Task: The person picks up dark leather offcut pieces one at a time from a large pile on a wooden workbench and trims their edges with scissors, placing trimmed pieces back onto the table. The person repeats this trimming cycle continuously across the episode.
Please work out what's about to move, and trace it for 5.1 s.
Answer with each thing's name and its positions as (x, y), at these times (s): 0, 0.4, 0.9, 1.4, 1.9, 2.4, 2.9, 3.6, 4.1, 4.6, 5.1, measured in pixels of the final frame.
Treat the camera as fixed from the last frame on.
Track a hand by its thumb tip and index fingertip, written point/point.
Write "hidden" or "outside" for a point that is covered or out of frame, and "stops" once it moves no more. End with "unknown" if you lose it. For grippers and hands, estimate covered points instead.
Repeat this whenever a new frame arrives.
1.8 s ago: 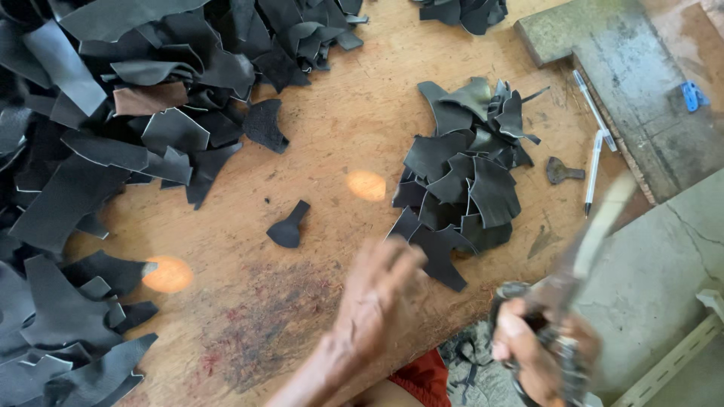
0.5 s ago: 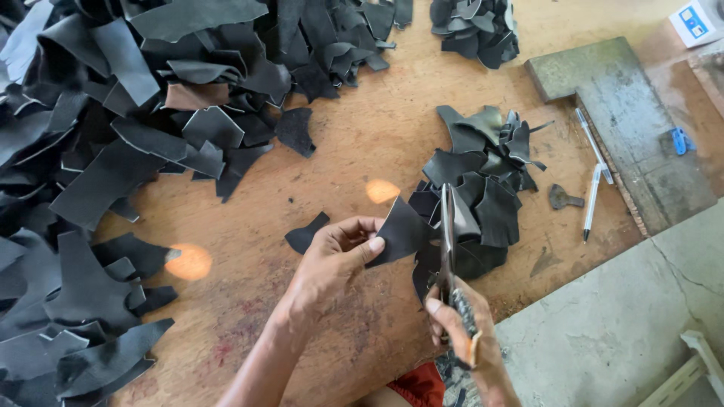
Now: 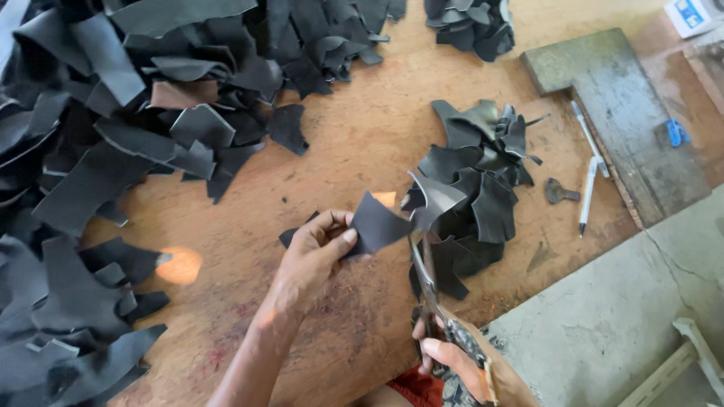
large metal scissors: (430, 296) (426, 288) (434, 287) (430, 278) (432, 275) (431, 272) (419, 272) stops
dark triangular leather piece: (377, 225) (381, 238) (360, 208) (375, 220) (378, 224) (379, 225) (375, 218) (378, 199) (379, 193) (390, 186) (390, 184)
dark curved leather piece: (436, 198) (442, 224) stops
left hand: (353, 232)/(362, 226) (364, 248)/(369, 237) (373, 219)/(370, 200) (393, 231)/(391, 219) (394, 234)/(393, 221) (396, 234)/(392, 222) (389, 235)/(384, 222) (384, 231)/(371, 208) (386, 224)/(376, 202) (394, 220)/(382, 197) (397, 220)/(385, 201)
right hand: (431, 342)/(422, 325) (421, 320)/(426, 328) (426, 331)/(421, 311) (414, 310)/(415, 296) (417, 310)/(415, 291) (416, 305)/(418, 301) (408, 304)/(411, 312) (414, 299)/(418, 307) (406, 301)/(412, 308) (412, 310)/(411, 285) (410, 308)/(404, 272)

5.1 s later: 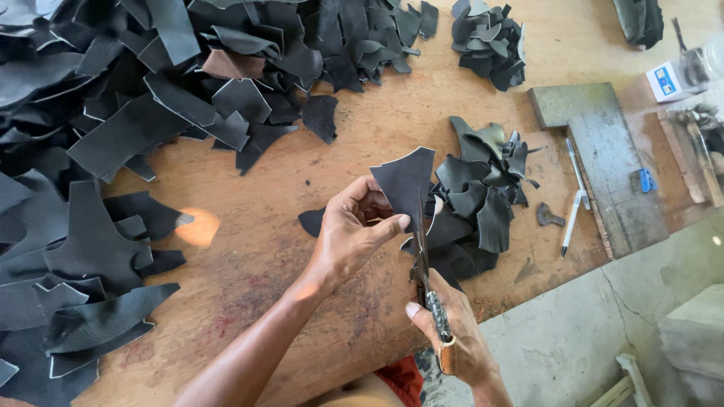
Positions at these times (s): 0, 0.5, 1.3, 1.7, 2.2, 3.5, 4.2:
dark triangular leather piece: (406, 184) (407, 185) (408, 186) (407, 187) (407, 191) (419, 193) (412, 189)
left hand: (408, 219)/(398, 200) (404, 214)/(403, 194) (406, 215)/(404, 195) (404, 216)/(403, 195) (402, 203)/(409, 190) (408, 205)/(418, 201) (405, 207)/(413, 208)
right hand: (409, 302)/(403, 270) (410, 302)/(414, 299) (410, 303)/(412, 303) (412, 304)/(413, 306) (411, 307)/(412, 310) (422, 291)/(420, 288) (414, 285)/(410, 286)

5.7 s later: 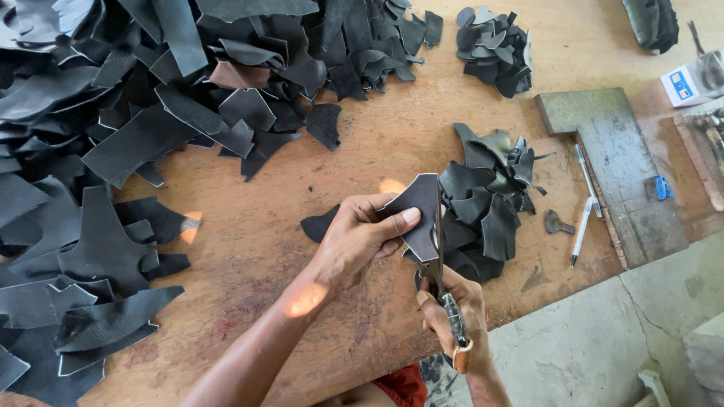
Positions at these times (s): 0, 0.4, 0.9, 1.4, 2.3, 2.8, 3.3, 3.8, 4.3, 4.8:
large metal scissors: (438, 275) (437, 277) (429, 278) (436, 267) (443, 260) (444, 262) (447, 267) (446, 274) (437, 262) (442, 267)
dark triangular leather piece: (419, 210) (416, 217) (413, 212) (429, 205) (439, 197) (439, 197) (439, 202) (431, 212) (426, 212) (420, 217)
left hand: (416, 215)/(427, 209) (416, 220)/(424, 220) (408, 215)/(417, 210) (422, 218)/(424, 217) (429, 208)/(435, 209) (430, 205)/(433, 210) (432, 209)/(437, 210) (427, 220)/(429, 224) (429, 207)/(435, 205) (424, 214)/(430, 210)
right hand: (422, 295)/(423, 297) (425, 301)/(425, 302) (411, 295)/(412, 303) (412, 290)/(409, 275) (425, 289)/(424, 282) (426, 291)/(423, 289) (432, 293)/(430, 294) (432, 303)/(430, 308) (415, 279)/(415, 282) (425, 291)/(423, 295)

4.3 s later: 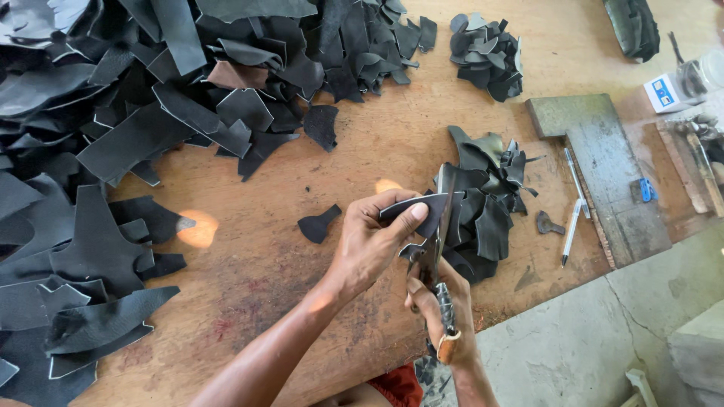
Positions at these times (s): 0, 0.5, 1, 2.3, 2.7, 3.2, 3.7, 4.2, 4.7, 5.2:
large metal scissors: (432, 262) (436, 267) (427, 282) (434, 264) (434, 261) (438, 265) (440, 268) (443, 274) (440, 283) (433, 277)
dark triangular leather piece: (421, 213) (416, 218) (402, 230) (423, 205) (424, 205) (426, 204) (427, 204) (428, 206) (423, 215) (424, 212)
left hand: (424, 208)/(430, 206) (420, 215)/(425, 211) (409, 229)/(414, 227) (422, 219)/(426, 220) (423, 219)/(427, 222) (424, 217)/(423, 232) (424, 215)/(424, 222) (423, 220)/(429, 223) (417, 229)/(417, 234) (414, 215)/(420, 219)
right hand: (410, 279)/(410, 282) (420, 292)/(419, 296) (414, 304)/(407, 295) (413, 293)/(415, 275) (415, 293)/(413, 272) (422, 299)/(417, 283) (428, 300)/(423, 294) (430, 304)/(429, 302) (430, 310)/(430, 313) (415, 304)/(415, 301)

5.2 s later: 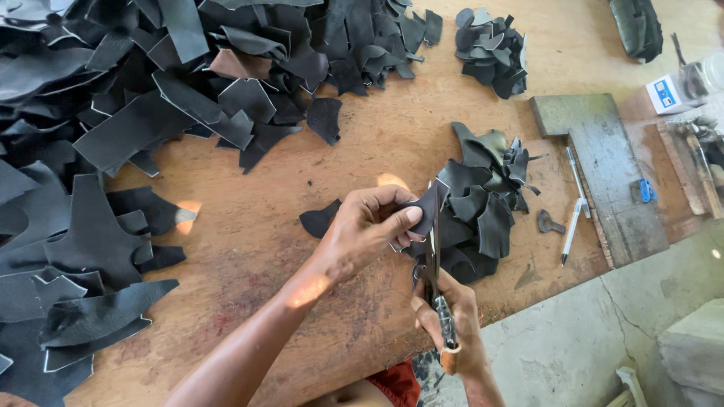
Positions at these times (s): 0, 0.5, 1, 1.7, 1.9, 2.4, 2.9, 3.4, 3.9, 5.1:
large metal scissors: (433, 274) (438, 263) (437, 266) (443, 262) (441, 266) (434, 271) (426, 285) (415, 299) (412, 296) (424, 296)
dark triangular leather piece: (427, 208) (431, 217) (429, 224) (434, 222) (433, 222) (428, 222) (424, 235) (418, 253) (389, 241) (300, 217)
left hand: (417, 211)/(423, 216) (427, 218)/(430, 218) (425, 218)/(423, 215) (428, 219)/(425, 217) (423, 219)/(423, 219) (418, 222)/(417, 221) (412, 238)/(410, 237) (409, 254)/(406, 259) (386, 259)/(381, 246) (370, 210)/(368, 200)
right hand: (415, 301)/(415, 297) (422, 291)/(422, 284) (427, 298)/(418, 284) (429, 297)/(426, 283) (426, 297)/(423, 283) (419, 294)/(416, 290) (412, 305)/(409, 307) (399, 320)/(393, 311) (398, 322)/(395, 332) (406, 315)/(403, 318)

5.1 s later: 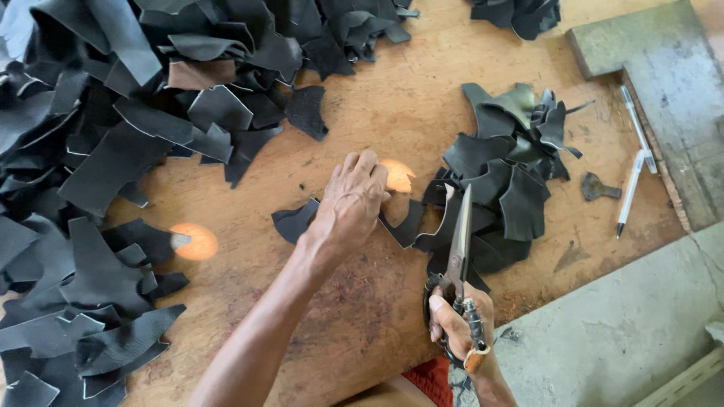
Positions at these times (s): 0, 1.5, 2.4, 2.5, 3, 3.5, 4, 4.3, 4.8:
large metal scissors: (455, 277) (502, 301) (467, 283) (461, 285) (458, 281) (460, 276) (457, 280) (498, 254) (519, 243)
dark curved leather piece: (475, 220) (475, 220) (415, 222) (407, 225) (410, 235) (413, 232) (407, 235) (419, 258) (429, 237)
left hand: (383, 194)/(379, 184) (439, 224)/(426, 214) (422, 233)/(431, 218) (420, 230)/(432, 223) (425, 238)/(435, 237) (429, 235)/(441, 236) (424, 239)/(433, 244) (427, 286)/(433, 262) (432, 248)/(436, 237)
right hand: (436, 299)/(434, 302) (471, 328)/(474, 334) (447, 315)/(450, 318) (446, 314)/(449, 316) (446, 317)/(442, 265) (448, 311)/(447, 286) (447, 312)/(448, 317) (459, 293)/(465, 287) (467, 270)/(476, 271)

